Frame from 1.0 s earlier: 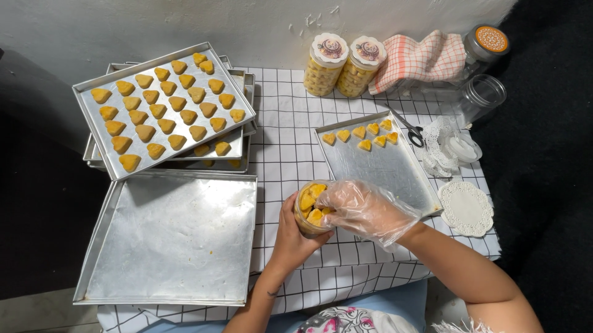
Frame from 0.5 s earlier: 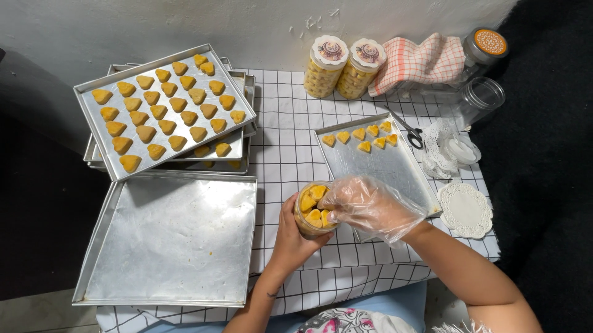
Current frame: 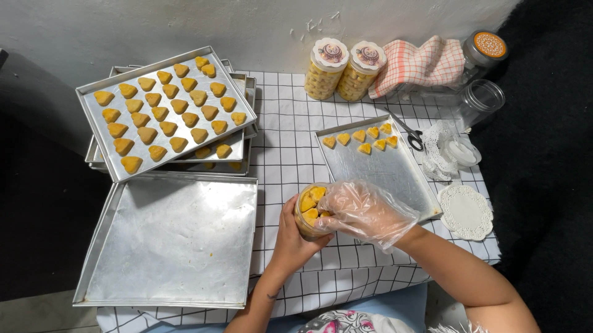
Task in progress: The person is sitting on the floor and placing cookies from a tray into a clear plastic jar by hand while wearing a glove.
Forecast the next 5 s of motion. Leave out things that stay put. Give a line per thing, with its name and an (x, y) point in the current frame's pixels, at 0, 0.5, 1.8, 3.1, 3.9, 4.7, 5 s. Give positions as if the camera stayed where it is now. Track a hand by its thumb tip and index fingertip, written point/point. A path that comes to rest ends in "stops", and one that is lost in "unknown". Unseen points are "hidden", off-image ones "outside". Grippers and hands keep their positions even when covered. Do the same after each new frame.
right hand: (315, 224)/(325, 215) (318, 221)/(336, 215) (311, 219)/(336, 216) (310, 214)/(312, 204) (317, 198)/(320, 200) (323, 208)/(316, 205) (314, 214)/(303, 204)

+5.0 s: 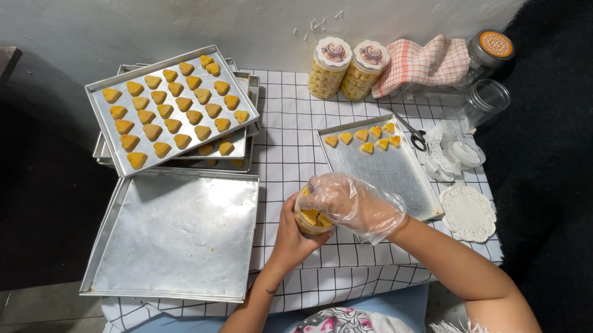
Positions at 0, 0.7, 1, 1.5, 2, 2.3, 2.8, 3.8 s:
right hand: (313, 212)/(302, 202) (317, 207)/(303, 201) (314, 210)/(299, 201) (322, 214)/(306, 202) (318, 221)/(301, 205) (334, 217)/(316, 199) (328, 222)/(310, 199) (332, 226)/(315, 195)

